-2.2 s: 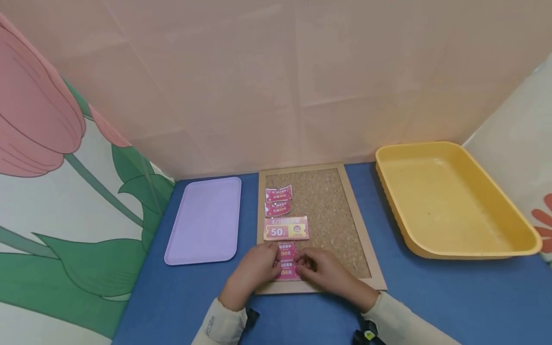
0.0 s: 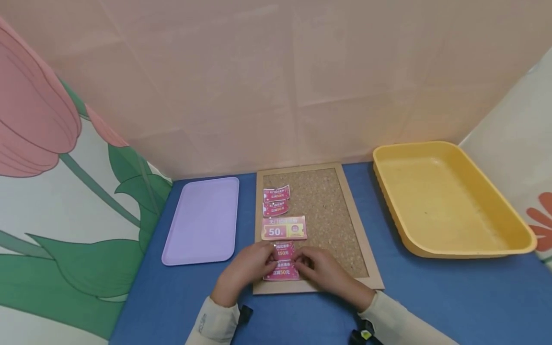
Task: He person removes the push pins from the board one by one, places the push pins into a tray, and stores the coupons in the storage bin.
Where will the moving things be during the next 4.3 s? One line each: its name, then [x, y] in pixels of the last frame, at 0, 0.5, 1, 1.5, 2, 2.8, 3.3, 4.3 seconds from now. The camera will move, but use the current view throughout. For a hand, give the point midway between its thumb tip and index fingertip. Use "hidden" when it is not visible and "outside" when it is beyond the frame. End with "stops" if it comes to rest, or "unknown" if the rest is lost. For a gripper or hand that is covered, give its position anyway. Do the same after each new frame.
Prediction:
small pink coupon: [281, 271] [281, 271] [281, 271] [283, 272] [311, 253] [398, 211] [416, 208] [427, 203]
small metal push pin: hidden hidden hidden hidden [248, 242] [210, 234] hidden hidden
left hand: [287, 262] [287, 262] [288, 261] [283, 257] [257, 246] [219, 236] [210, 238] [207, 236]
right hand: [303, 264] [304, 264] [304, 263] [307, 260] [338, 243] [428, 206] [448, 204] [456, 196]

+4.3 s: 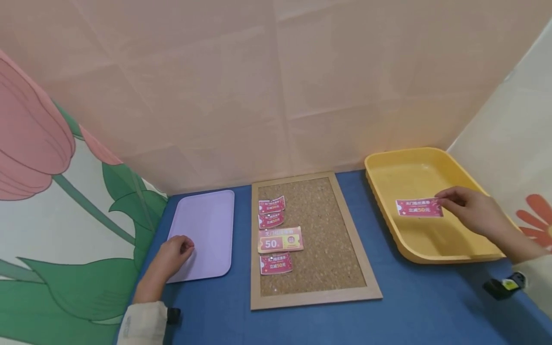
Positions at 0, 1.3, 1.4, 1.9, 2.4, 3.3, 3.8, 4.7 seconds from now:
small pink coupon: [419, 208] [410, 223] stops
left hand: [202, 249] [232, 240] [237, 240] [265, 243] [279, 242] [283, 255] stops
right hand: [447, 200] [429, 196] [423, 197] [387, 209] [347, 215] [305, 232] [298, 243] [301, 253]

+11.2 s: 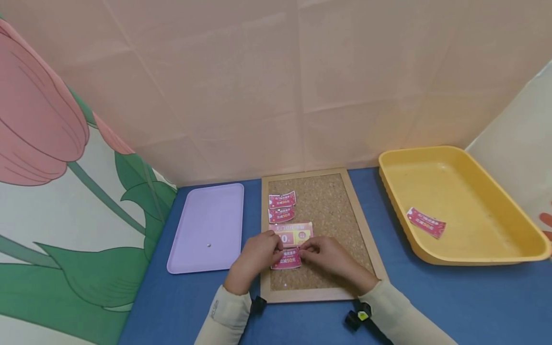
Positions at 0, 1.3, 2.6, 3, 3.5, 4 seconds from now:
small pink coupon: [287, 259] [287, 259] [285, 257] [285, 258] [291, 260] [299, 256]
small metal push pin: hidden hidden hidden hidden [281, 248] [269, 246]
left hand: [292, 252] [290, 253] [287, 249] [289, 250] [292, 250] [279, 248]
right hand: [310, 254] [310, 255] [310, 256] [312, 256] [316, 258] [325, 255]

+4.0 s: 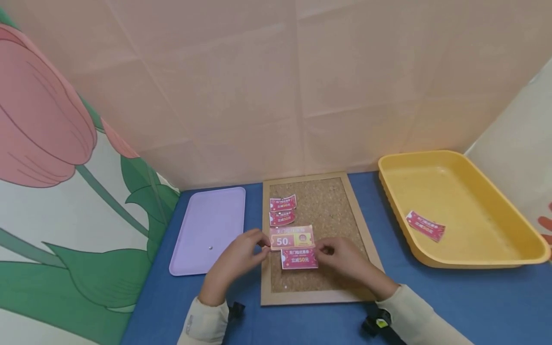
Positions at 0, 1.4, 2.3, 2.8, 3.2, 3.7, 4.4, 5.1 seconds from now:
small pink coupon: [299, 258] [355, 240] [396, 222] [414, 214] [423, 211] [430, 212] [431, 212] [422, 229]
small metal push pin: [269, 248] [244, 244] [229, 244] [224, 241] [218, 241] [215, 243] hidden hidden
left hand: [280, 250] [254, 246] [237, 245] [232, 243] [227, 242] stops
right hand: [325, 257] [382, 241] [427, 226] [445, 221] [455, 219] [462, 219] stops

